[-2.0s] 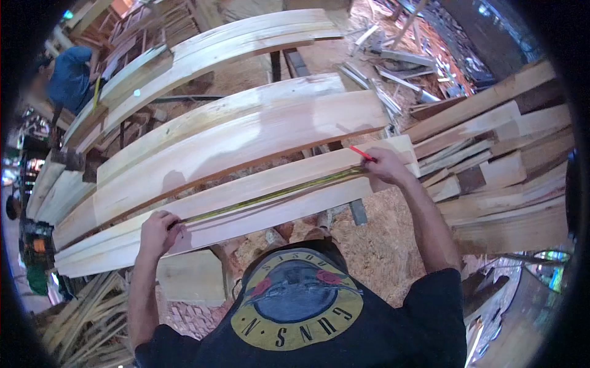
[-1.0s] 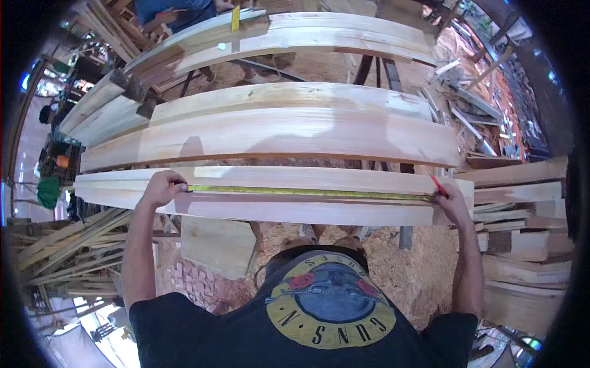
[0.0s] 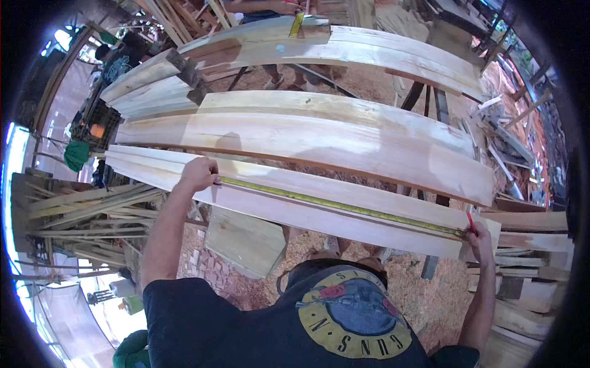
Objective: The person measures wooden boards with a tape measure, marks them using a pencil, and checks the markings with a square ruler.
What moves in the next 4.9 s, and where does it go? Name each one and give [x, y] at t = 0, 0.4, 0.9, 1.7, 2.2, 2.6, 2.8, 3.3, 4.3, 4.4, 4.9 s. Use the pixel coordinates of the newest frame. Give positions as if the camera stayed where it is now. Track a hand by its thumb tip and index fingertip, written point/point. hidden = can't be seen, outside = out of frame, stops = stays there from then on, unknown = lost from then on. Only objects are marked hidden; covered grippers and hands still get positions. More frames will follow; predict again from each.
yellow tape measure: [332, 204] [327, 203] [325, 203] [327, 200] [319, 201] [266, 200] [267, 198] [266, 200] [159, 169] [159, 168] [156, 165]
red carpenter's pencil: [472, 224] [473, 224] [500, 225] [299, 239] [239, 217] [235, 218] [236, 216] [233, 216] [210, 216] [219, 214] [224, 214]
left hand: [218, 178]/[213, 173] [216, 178]/[210, 169] [216, 178]/[210, 173] [213, 174]/[212, 170] [216, 177]/[212, 170] [208, 182]/[212, 171] [217, 178]/[217, 166] [206, 175]/[210, 168] [129, 159]/[128, 155] [127, 158]/[126, 155] [124, 156]/[123, 153]
right hand: [469, 232]/[468, 232] [470, 234]/[468, 234] [487, 228]/[489, 221] [291, 234]/[279, 222] [241, 215]/[230, 199] [230, 213]/[227, 198] [232, 211]/[229, 199] [232, 209]/[227, 199] [210, 208]/[210, 200] [217, 212]/[219, 202] [224, 207]/[225, 197]

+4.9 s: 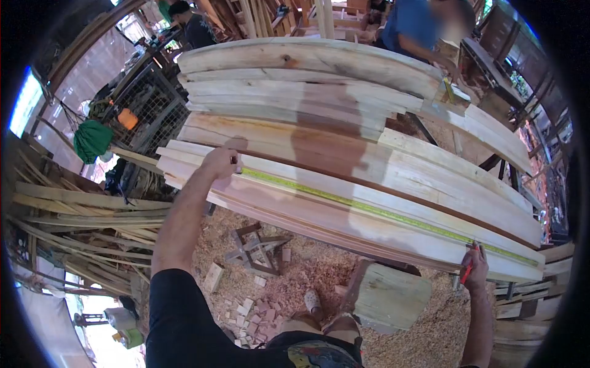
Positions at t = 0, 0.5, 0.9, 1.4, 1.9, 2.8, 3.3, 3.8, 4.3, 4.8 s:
yellow tape measure: [369, 209] [360, 206] [352, 204] [351, 204] [335, 197] [308, 190] [283, 180] [222, 164] stops
red carpenter's pencil: [466, 270] [467, 271] [466, 271] [467, 271] [464, 261] [231, 199] [229, 195] stops
left hand: [236, 169]/[233, 163] [224, 168]/[219, 161] [220, 167]/[213, 159] [219, 167]/[216, 157] [218, 164]/[222, 148] [219, 167]/[214, 154] [211, 162]/[209, 156] [163, 149]/[160, 145] [164, 150]/[160, 144] [167, 151]/[163, 147]
right hand: [466, 264]/[468, 255] [467, 261]/[469, 256] [469, 258]/[469, 255] [468, 263]/[468, 252] [464, 249]/[471, 234] [234, 197]/[229, 176] [230, 196]/[227, 174] stops

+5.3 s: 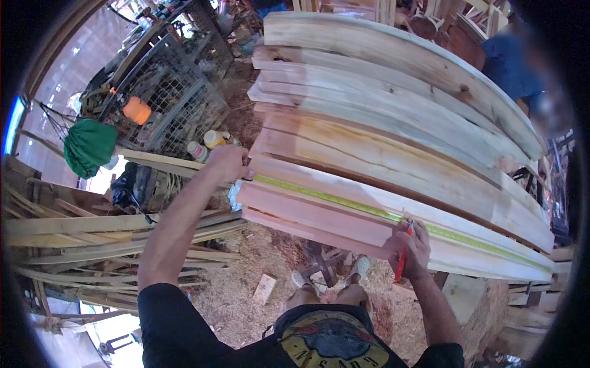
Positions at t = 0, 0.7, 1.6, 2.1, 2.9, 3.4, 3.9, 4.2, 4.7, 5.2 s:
yellow tape measure: [373, 211] [363, 210] [353, 207] [346, 205] [342, 204] stops
red carpenter's pencil: [403, 256] [412, 259] [302, 187] [299, 190] [295, 195] [295, 195] [294, 196] [294, 197] [303, 199] [298, 200]
right hand: [397, 252]/[400, 235] [404, 243]/[409, 226] [277, 184]/[280, 182] [278, 185]/[279, 183] [275, 188]/[276, 185] [276, 189]/[276, 185] [275, 188]/[276, 185] [274, 188]/[277, 186] [284, 186]/[286, 185] [279, 189]/[282, 187]

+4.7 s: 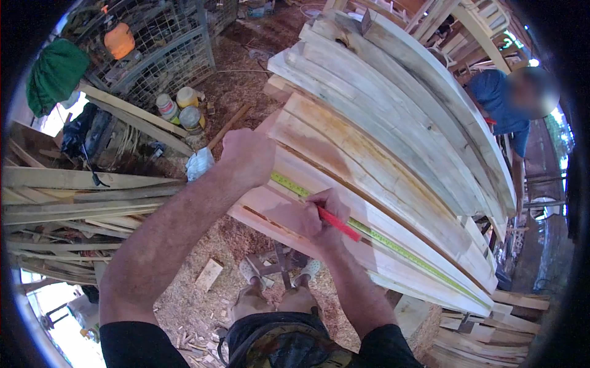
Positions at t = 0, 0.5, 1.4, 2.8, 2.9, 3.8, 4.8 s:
red carpenter's pencil: [336, 222] [328, 221] [327, 222] [319, 205] [318, 204] [316, 206] [332, 196]
right hand: [314, 200]/[315, 199] [304, 200]/[309, 199] [303, 200]/[307, 201] [294, 185]/[294, 186] [294, 185]/[293, 186] [293, 187]/[292, 187] [306, 182]/[302, 183]

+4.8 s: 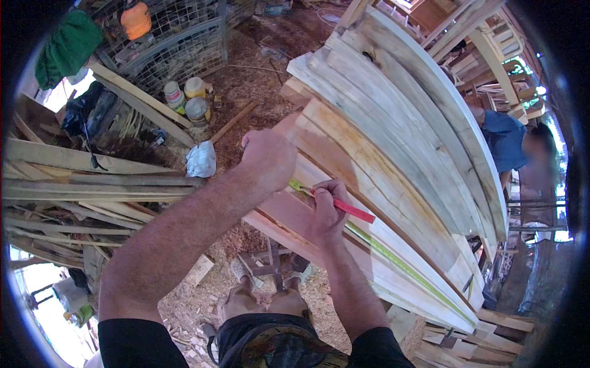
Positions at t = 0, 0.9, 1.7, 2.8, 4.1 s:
yellow tape measure: [380, 247] [380, 248] [380, 247] [387, 251] [407, 267]
red carpenter's pencil: [345, 206] [325, 210] [325, 213] [352, 199] [344, 330]
right hand: [321, 190]/[316, 191] [302, 190]/[304, 187] [303, 191]/[304, 189] [339, 183]/[330, 184] [333, 337]/[335, 339]

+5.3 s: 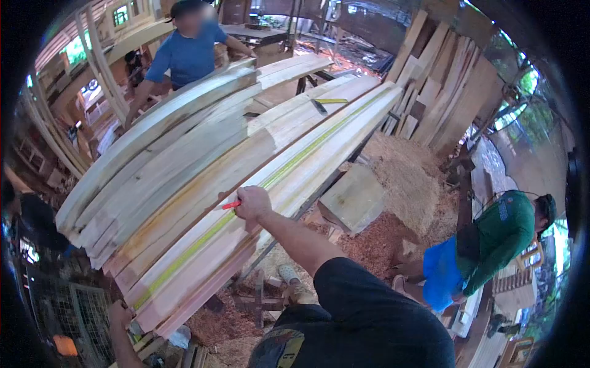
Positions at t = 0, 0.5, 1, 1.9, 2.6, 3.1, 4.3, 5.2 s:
red carpenter's pencil: [233, 204] [232, 205] [232, 205] [232, 204] [232, 204] [381, 109] [366, 142] [294, 157]
right hand: [238, 203]/[241, 201] [238, 202]/[242, 199] [238, 203]/[243, 199] [237, 203]/[242, 199] [238, 203]/[242, 200] [371, 124]/[366, 118] [361, 152]/[358, 151] [292, 168]/[296, 173]

